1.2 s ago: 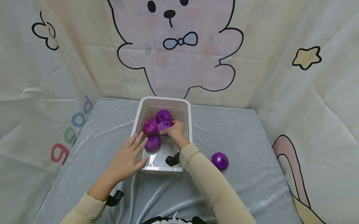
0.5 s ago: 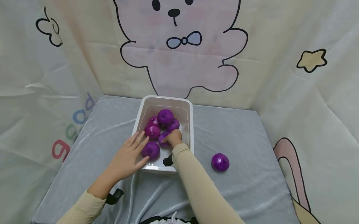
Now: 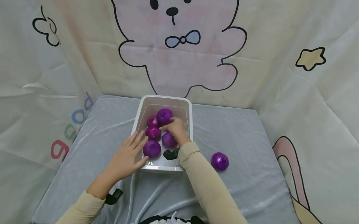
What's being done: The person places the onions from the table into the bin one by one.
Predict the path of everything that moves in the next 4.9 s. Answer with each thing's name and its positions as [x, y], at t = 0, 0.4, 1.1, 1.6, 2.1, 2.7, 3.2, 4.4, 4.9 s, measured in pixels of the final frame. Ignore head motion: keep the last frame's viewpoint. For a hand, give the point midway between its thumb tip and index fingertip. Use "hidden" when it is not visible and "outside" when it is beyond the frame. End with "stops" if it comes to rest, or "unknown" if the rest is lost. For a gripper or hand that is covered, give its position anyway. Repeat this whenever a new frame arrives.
purple onion: [220, 162] [220, 162] [220, 162] [220, 162] [220, 161] [219, 147] [212, 125] [155, 114] [151, 122]
right hand: [167, 124] [190, 116] [232, 152] [233, 161] [227, 162] [225, 147] [218, 124] [157, 113] [154, 121]

